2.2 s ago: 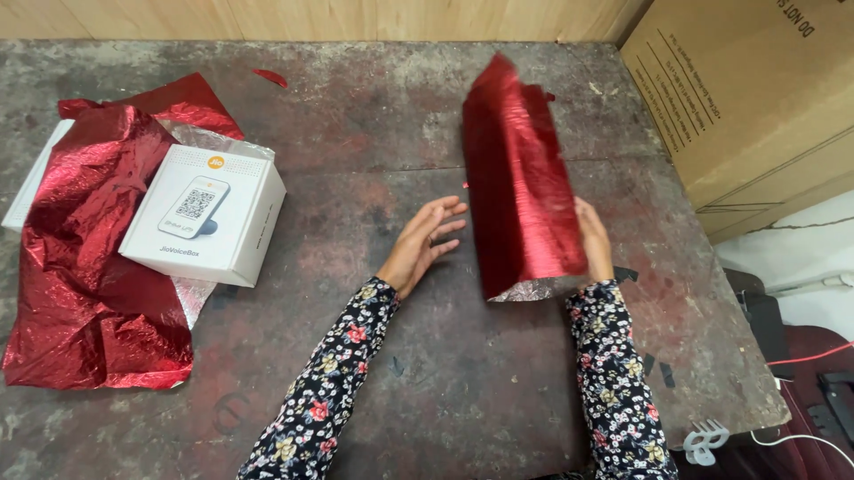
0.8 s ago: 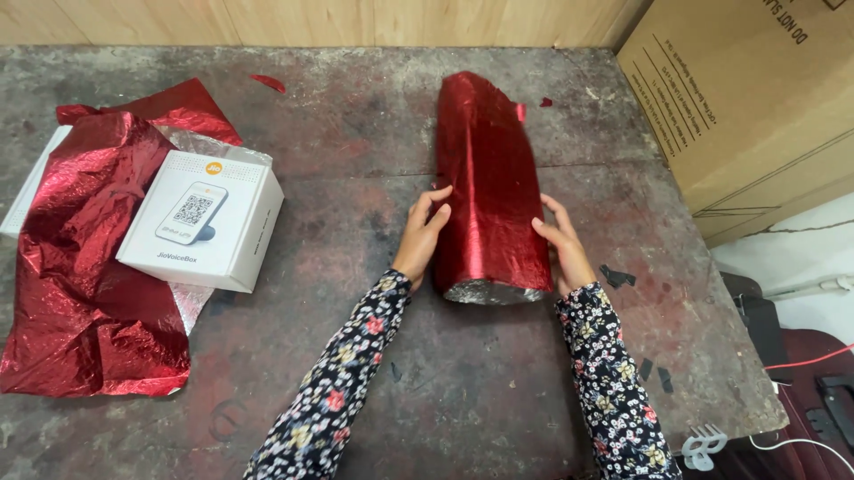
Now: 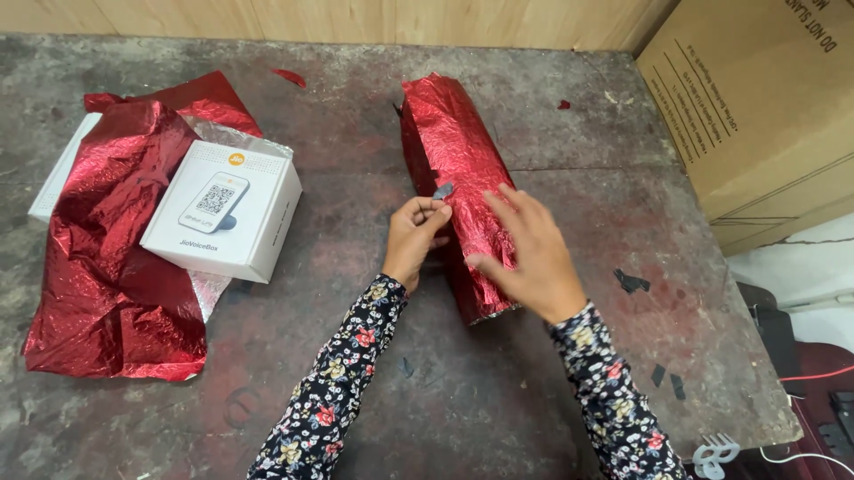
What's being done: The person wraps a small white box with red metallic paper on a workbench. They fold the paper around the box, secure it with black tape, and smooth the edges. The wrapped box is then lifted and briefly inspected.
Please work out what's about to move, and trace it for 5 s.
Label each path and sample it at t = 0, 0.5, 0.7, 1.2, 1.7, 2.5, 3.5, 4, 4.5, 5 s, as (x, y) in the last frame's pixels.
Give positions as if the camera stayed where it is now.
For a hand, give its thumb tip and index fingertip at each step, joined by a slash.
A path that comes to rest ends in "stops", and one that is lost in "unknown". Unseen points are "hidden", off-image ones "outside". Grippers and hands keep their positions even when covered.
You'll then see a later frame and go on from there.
box wrapped in red metallic paper: (460, 197) (476, 192) (481, 196) (487, 195) (487, 203) (484, 237) (495, 243) (495, 241) (490, 240) (486, 244)
piece of black tape: (443, 192) (439, 188) (445, 195) (489, 217) (516, 172) (590, 52) outside (539, 71) stops
left hand: (447, 207)/(444, 205) (416, 162)/(414, 163) (431, 151)/(427, 157) (448, 215)/(442, 178) (464, 206)/(465, 190) (531, 269)/(504, 216) (485, 185)/(466, 177) (482, 186)/(484, 181) (484, 187)/(459, 197) (479, 227)/(470, 225)
right hand: (470, 255)/(492, 190) (456, 246)/(459, 193) (475, 246)/(469, 200) (501, 225)/(501, 205) (517, 187)/(518, 178) (586, 62)/(587, 66) (586, 73)/(627, 8) (498, 238)/(493, 216) (497, 237)/(484, 223) (492, 238)/(481, 226)

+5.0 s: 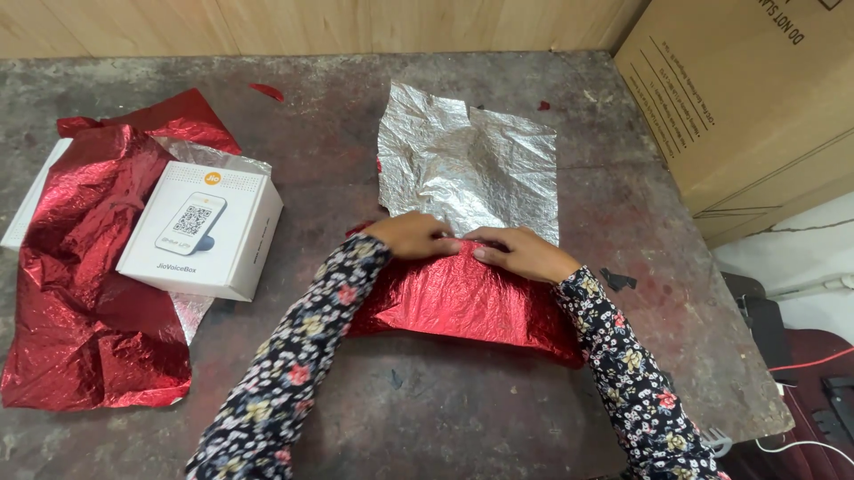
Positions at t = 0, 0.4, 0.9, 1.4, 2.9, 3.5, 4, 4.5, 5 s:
box wrapped in red metallic paper: (470, 259) (462, 254) (468, 257) (463, 261) (467, 256) (466, 251) (461, 249) (465, 252) (465, 229)
left hand: (461, 241)/(454, 239) (377, 207)/(375, 204) (470, 247)/(456, 248) (458, 246)/(449, 247) (467, 339)/(466, 272) (480, 254)/(462, 238) (482, 254)/(467, 236) (444, 218)/(440, 216) (479, 220)/(474, 205)
right hand: (474, 253)/(463, 240) (477, 253)/(468, 244) (501, 241)/(506, 249) (474, 254)/(476, 249) (510, 259)/(508, 225) (522, 189)/(546, 164) (503, 224)/(495, 202) (496, 244)/(481, 228) (492, 204)/(474, 206)

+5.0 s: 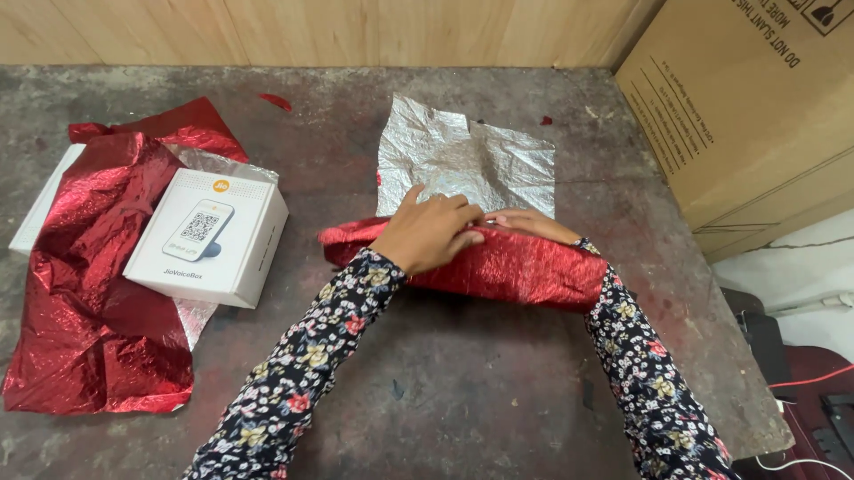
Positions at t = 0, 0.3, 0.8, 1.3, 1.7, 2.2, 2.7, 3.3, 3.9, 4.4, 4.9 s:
box wrapped in red metallic paper: (470, 245) (469, 224) (468, 216) (467, 213) (468, 209) (468, 216) (462, 216) (468, 219) (470, 222) (472, 220) (464, 238)
piece of black tape: (480, 121) (480, 121) (480, 121) (482, 100) (483, 82) hidden hidden hidden hidden hidden hidden
left hand: (484, 238)/(479, 222) (482, 200)/(477, 192) (478, 184)/(472, 184) (477, 181)/(474, 180) (478, 182)/(471, 165) (480, 183)/(448, 131) (420, 120)/(442, 68) (444, 112)/(470, 69) (453, 105)/(484, 81) (431, 108)/(436, 107) (408, 224)/(413, 214)
right hand: (496, 221)/(478, 222) (515, 224)/(502, 212) (533, 188)/(554, 177) (545, 151)/(547, 150) (546, 154)/(540, 142) (505, 200)/(507, 174) (500, 220)/(495, 195) (501, 223)/(498, 201) (501, 225)/(498, 205) (516, 213)/(514, 200) (560, 240)/(548, 233)

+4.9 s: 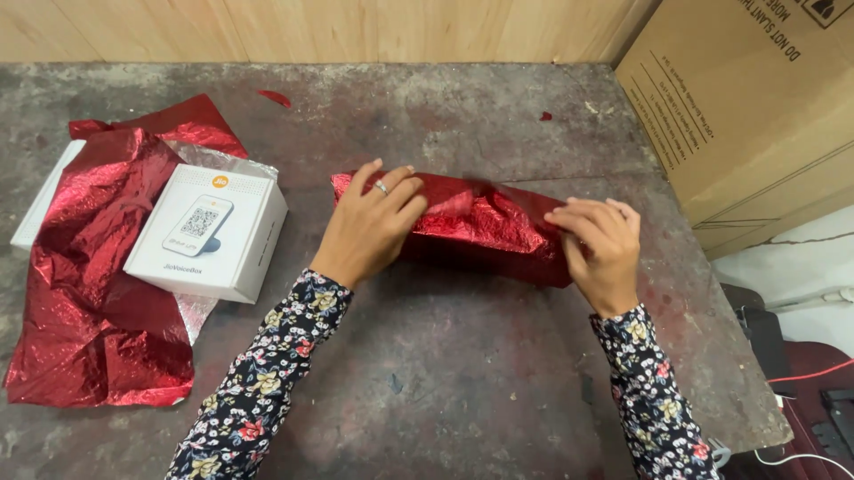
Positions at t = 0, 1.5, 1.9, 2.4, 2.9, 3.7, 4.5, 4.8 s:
left hand: (413, 209)/(419, 199) (445, 239)/(472, 203) (445, 242)/(480, 209) (439, 242)/(475, 206) (438, 237)/(475, 195) (436, 235)/(469, 204) (442, 235)/(470, 208) (448, 241)/(476, 217)
right hand: (565, 227)/(554, 219) (501, 253)/(493, 244) (509, 262)/(498, 248) (550, 243)/(549, 226) (599, 221)/(608, 198) (593, 220)/(593, 181) (490, 258)/(489, 237) (497, 256)/(492, 247)

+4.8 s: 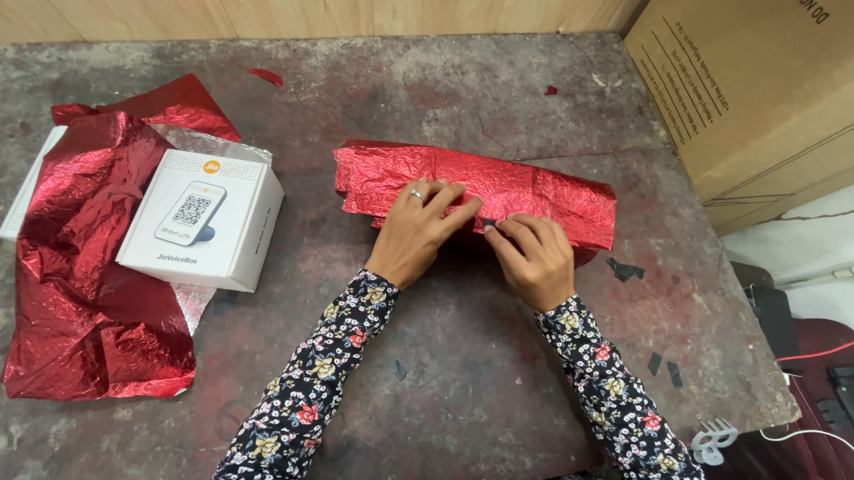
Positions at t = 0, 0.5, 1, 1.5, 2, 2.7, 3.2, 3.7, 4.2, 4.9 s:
piece of black tape: (488, 224) (488, 222) (492, 224) (490, 218) (490, 218) (494, 213) (496, 211) hidden hidden (482, 194)
left hand: (446, 223)/(475, 197) (456, 225)/(477, 207) (468, 235)/(485, 220) (476, 229)/(479, 222) (475, 225)/(477, 223) (475, 224)/(475, 224) (476, 224)/(475, 223) (470, 232)/(490, 212) (468, 223)/(482, 190) (469, 229)/(477, 212)
right hand: (497, 237)/(492, 228) (495, 235)/(495, 227) (500, 236)/(502, 227) (498, 224)/(504, 219) (499, 216)/(507, 215) (503, 210)/(509, 211) (513, 203)/(515, 204) (515, 201)/(522, 198) (502, 235)/(501, 225) (489, 194)/(491, 188)

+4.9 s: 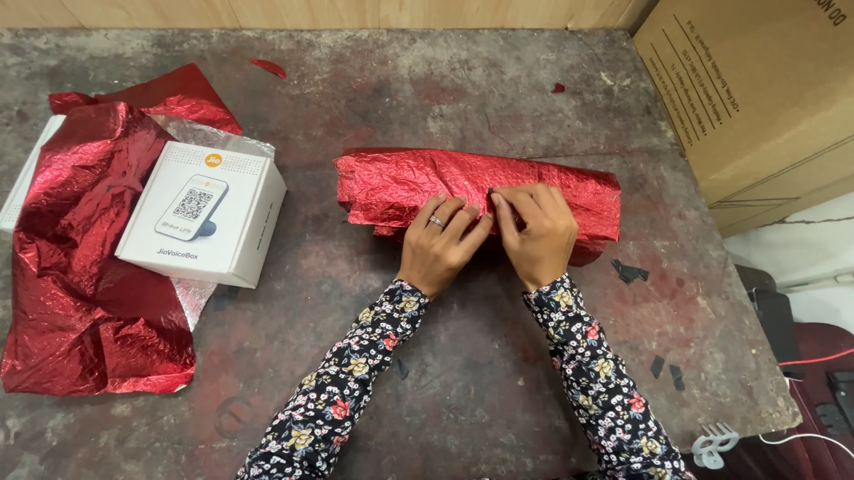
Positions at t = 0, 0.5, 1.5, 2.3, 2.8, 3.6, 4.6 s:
box wrapped in red metallic paper: (479, 199) (480, 197) (475, 200) (476, 203) (477, 205) (477, 206) (493, 223)
piece of black tape: (491, 195) (489, 197) (484, 202) (487, 207) (487, 207) (489, 215) hidden
left hand: (476, 230)/(485, 213) (476, 230)/(485, 214) (356, 191)/(342, 179) (457, 243)/(465, 226) (461, 256)/(471, 244) (447, 262)/(434, 231) (345, 205)/(330, 184)
right hand: (497, 194)/(500, 188) (493, 210)/(492, 200) (504, 237)/(491, 218) (500, 234)/(496, 220) (504, 240)/(496, 224) (500, 254)/(472, 160) (496, 273)/(487, 266)

